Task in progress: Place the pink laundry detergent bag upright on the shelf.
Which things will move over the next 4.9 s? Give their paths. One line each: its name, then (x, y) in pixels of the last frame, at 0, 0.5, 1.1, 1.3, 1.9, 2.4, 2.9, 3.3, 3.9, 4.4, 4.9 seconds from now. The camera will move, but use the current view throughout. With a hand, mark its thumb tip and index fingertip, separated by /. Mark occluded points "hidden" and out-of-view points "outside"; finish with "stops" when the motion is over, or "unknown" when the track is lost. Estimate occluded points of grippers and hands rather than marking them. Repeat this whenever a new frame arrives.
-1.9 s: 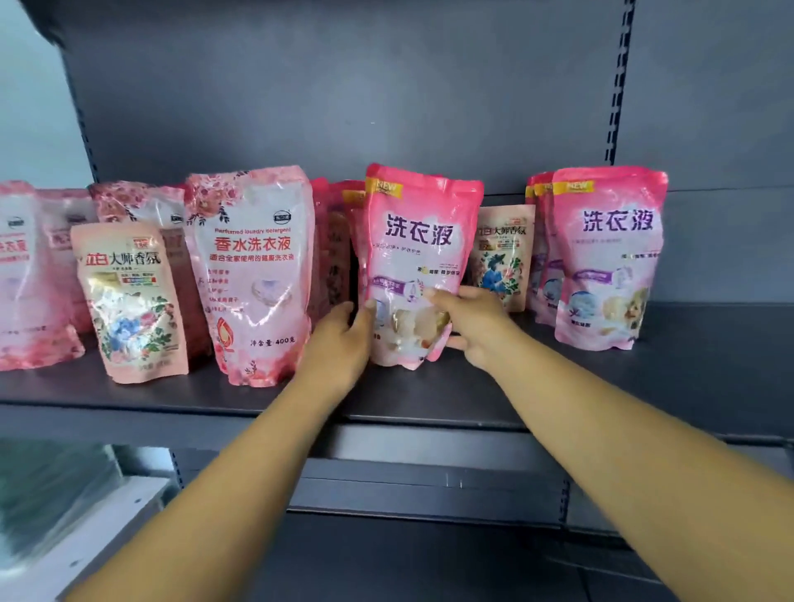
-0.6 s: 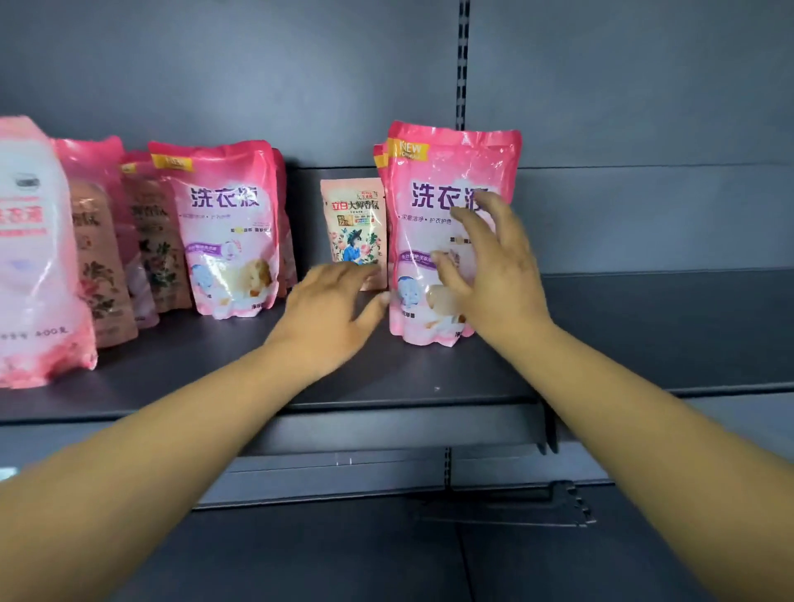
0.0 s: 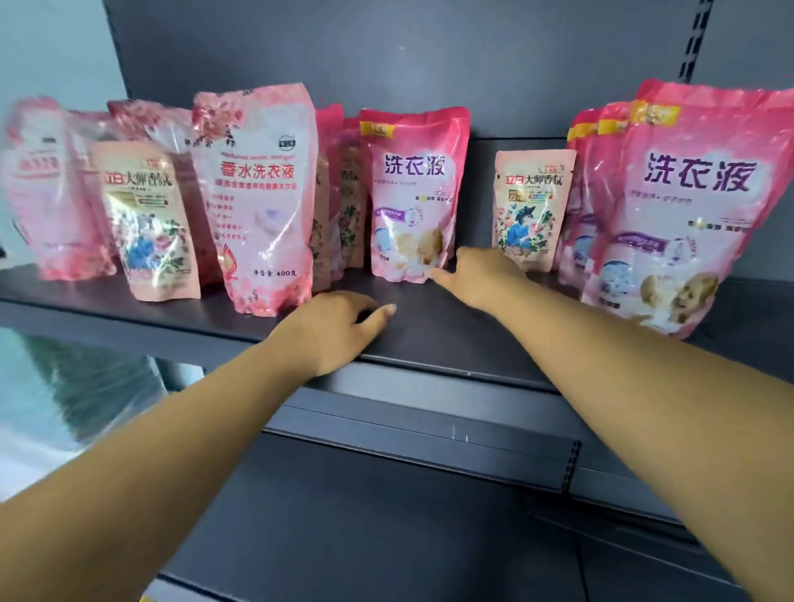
bright pink laundry detergent pouch: (676, 211) (676, 211) (676, 211) (676, 211) (676, 211) (745, 308) (702, 297) (677, 293) (709, 215) (662, 213) (677, 217)
bright pink laundry detergent pouch: (413, 195) (407, 193) (528, 255) (587, 214) (741, 231) (501, 214) (512, 214) stops
left hand: (395, 302)/(387, 312) (369, 282)/(356, 313) (493, 230)/(495, 230) (554, 226)/(547, 202) (710, 249)/(708, 232) (502, 236)/(495, 207) (536, 254)/(442, 177) (707, 199)/(722, 257) (699, 263)/(637, 188) (654, 232)/(630, 242) (635, 252)/(621, 243)
right hand: (427, 263)/(455, 263) (384, 236)/(407, 238) (525, 265)/(540, 283) (626, 245)/(586, 233) (766, 237)/(721, 243) (787, 250)/outside (746, 250)/(776, 279) (729, 207)/(740, 252) (746, 184)/(703, 204) (702, 186)/(685, 207) (736, 207)/(776, 197)

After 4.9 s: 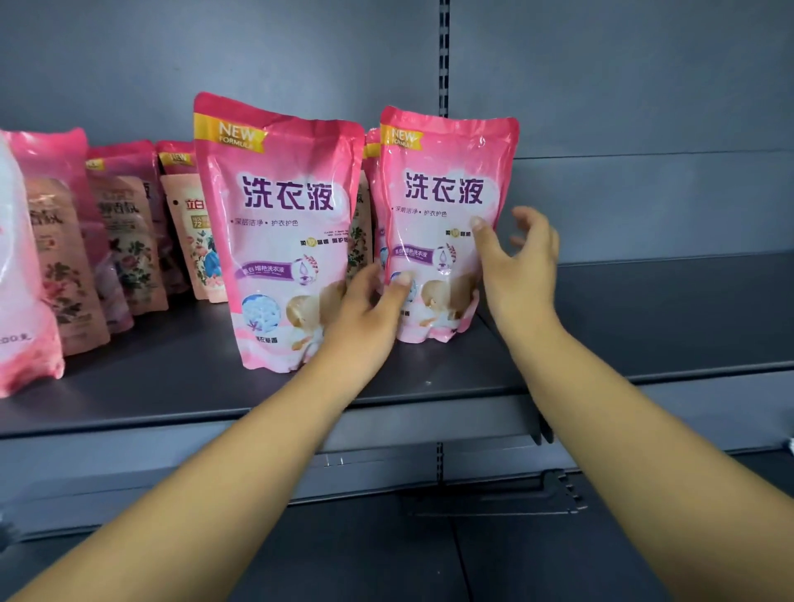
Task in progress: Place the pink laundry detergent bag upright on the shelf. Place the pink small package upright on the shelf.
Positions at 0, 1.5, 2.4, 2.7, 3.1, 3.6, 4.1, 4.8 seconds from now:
bright pink laundry detergent pouch: (442, 226) hidden (405, 94) stops
bright pink laundry detergent pouch: (280, 233) (445, 230) (527, 264) stops
small peach floral pouch: (195, 238) (195, 238) (195, 238) (195, 238) (214, 235) (247, 241) (215, 238) (206, 254)
small peach floral pouch: (361, 230) (361, 230) (361, 230) (361, 230) (361, 230) (352, 220) (360, 228) (324, 243)
left hand: (401, 262)/(399, 254) (454, 267)/(418, 252) (130, 372)/(144, 392) (153, 311)/(165, 339) (218, 292)/(222, 313) (259, 252)/(258, 251) (223, 249)/(220, 245) (207, 273)/(210, 268)
right hand: (472, 215)/(504, 204) (455, 259)/(467, 263) (192, 364)/(259, 371) (206, 288)/(226, 322) (232, 244)/(244, 257) (304, 219)/(303, 232) (338, 229)/(387, 244) (290, 248)/(305, 255)

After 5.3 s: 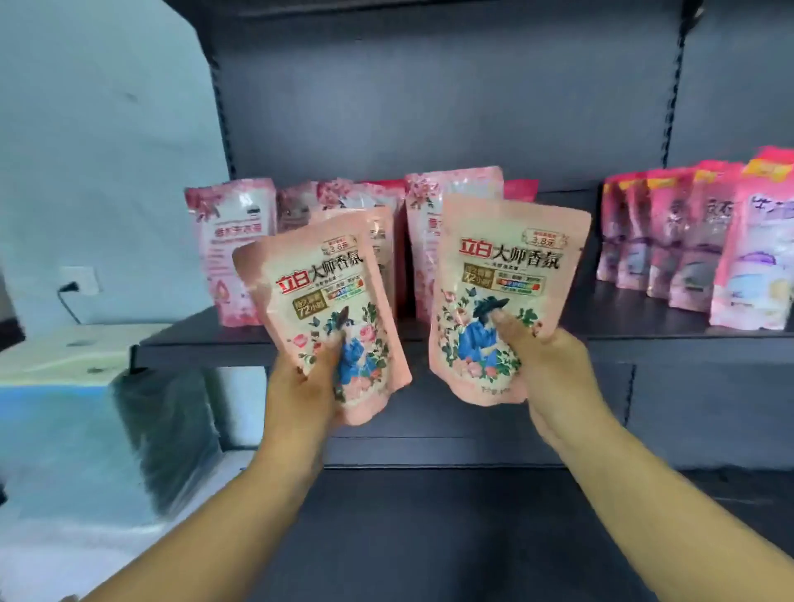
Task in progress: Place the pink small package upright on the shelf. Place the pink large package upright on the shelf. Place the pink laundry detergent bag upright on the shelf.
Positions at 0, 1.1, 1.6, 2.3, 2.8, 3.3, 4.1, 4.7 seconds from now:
small peach floral pouch: (325, 317) (206, 272) (216, 269) (197, 266) stops
small peach floral pouch: (499, 300) (262, 270) (269, 268) (262, 266) (255, 272) stops
large pale pink perfumed detergent pouch: (434, 223) (434, 223) (434, 223) (434, 223) (434, 223) (471, 251) (426, 245) (418, 244)
bright pink laundry detergent pouch: (521, 190) (521, 190) (521, 190) (521, 190) (521, 190) (521, 190) (521, 190) (503, 221)
left hand: (336, 325)/(342, 315) (236, 301)/(212, 267) (236, 303)/(238, 278) (191, 293)/(181, 301) (338, 338)/(346, 336) (432, 287)/(426, 284) (419, 263)/(415, 273) (529, 256)/(498, 243)
right hand: (489, 309)/(490, 303) (247, 270)/(262, 269) (269, 277)/(299, 268) (261, 306)/(297, 280) (429, 261)/(480, 256) (469, 273)/(476, 267) (484, 246)/(483, 251) (503, 242)/(499, 253)

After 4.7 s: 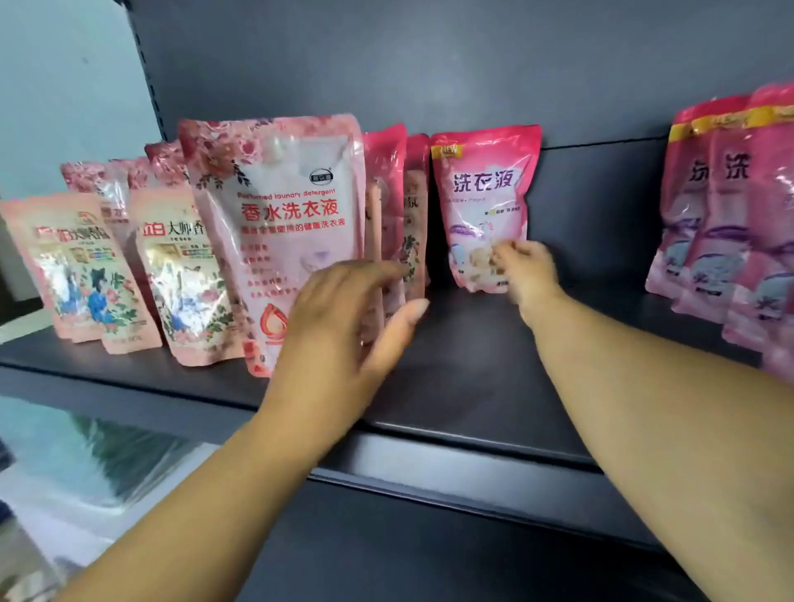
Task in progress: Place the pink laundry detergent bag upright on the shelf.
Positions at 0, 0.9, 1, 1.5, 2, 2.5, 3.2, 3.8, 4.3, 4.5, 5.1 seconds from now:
bright pink laundry detergent pouch: (485, 209) (534, 210) (536, 211) (561, 210) (575, 203) (575, 203) hidden hidden hidden hidden hidden
bright pink laundry detergent pouch: (388, 199) (388, 199) (388, 199) (388, 199) (409, 223) (491, 238) (550, 228) (561, 216) (566, 221) (572, 210) (572, 210)
left hand: (428, 297)/(399, 260) (495, 341)/(470, 363) (496, 346)/(475, 364) (471, 328)/(454, 353) (451, 352)/(414, 388) (456, 286)/(462, 328) (562, 217)/(543, 248) (561, 228)/(548, 243) (540, 265)/(517, 279) (494, 286)/(484, 303) (439, 310)/(418, 347)
right hand: (492, 241)/(487, 258) (542, 245)/(547, 249) (523, 247)/(547, 246) (541, 255)/(605, 243) (388, 263)/(380, 273) (521, 249)/(516, 251) (580, 225)/(576, 241) (576, 211)/(588, 223) (578, 202)/(612, 183) (504, 227)/(499, 242) (442, 230)/(431, 248)

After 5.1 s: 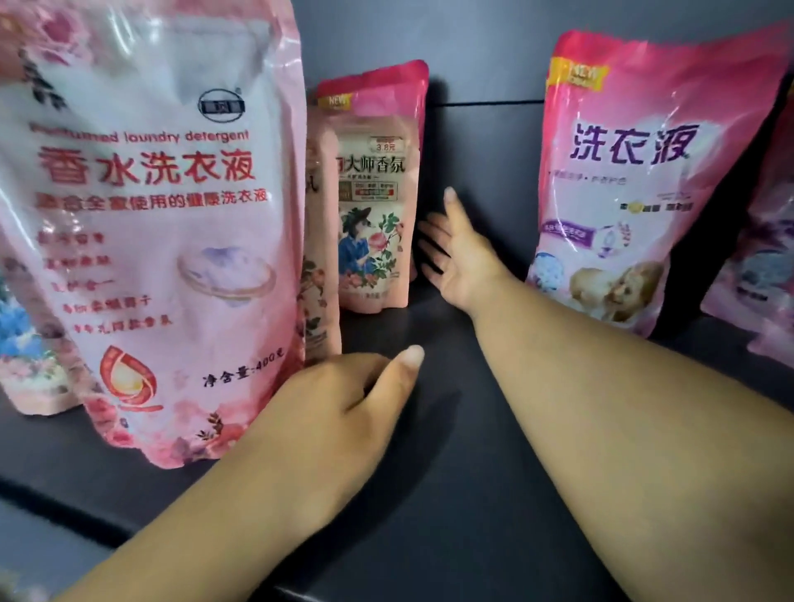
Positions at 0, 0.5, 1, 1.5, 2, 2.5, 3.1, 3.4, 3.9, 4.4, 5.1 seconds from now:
bright pink laundry detergent pouch: (378, 97) (397, 80) (396, 107) outside (657, 250) (673, 199) (681, 211) (659, 217) stops
bright pink laundry detergent pouch: hidden hidden hidden hidden hidden hidden hidden hidden (75, 31) (75, 31) (171, 76)
left hand: (425, 345)/(389, 375) (423, 302)/(405, 346) (399, 311)/(400, 363) outside/(452, 17) (635, 245)/(603, 253) (659, 217)/(598, 230) (628, 218)/(571, 235) (510, 247)/(504, 268) unknown
right hand: (439, 194)/(421, 217) (392, 92)/(388, 132) (417, 41)/(412, 72) outside (726, 94)/(638, 155) (724, 151)/(652, 223) (735, 177)/(727, 209) (677, 199)/(767, 141) outside outside (221, 17)/(232, 32)

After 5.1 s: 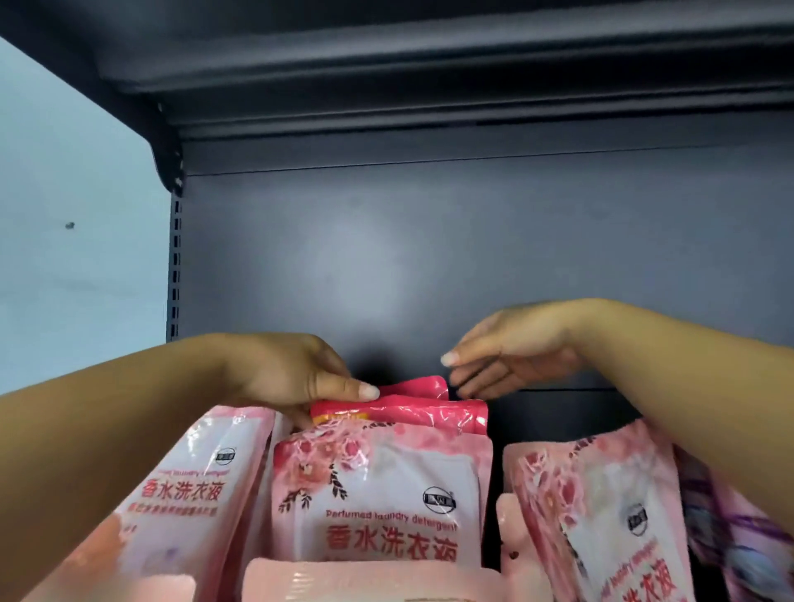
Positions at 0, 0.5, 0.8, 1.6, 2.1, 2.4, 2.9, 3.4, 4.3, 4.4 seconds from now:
bright pink laundry detergent pouch: (399, 416) (399, 412) (407, 395) (496, 153) outside outside outside outside outside outside
left hand: (383, 389)/(357, 418) (375, 401)/(361, 418) (394, 334)/(390, 345) (470, 126)/(467, 176) outside outside outside outside outside outside
right hand: (440, 364)/(443, 372) (411, 398)/(416, 419) (415, 359)/(423, 374) (511, 110)/(509, 135) outside outside outside outside outside outside

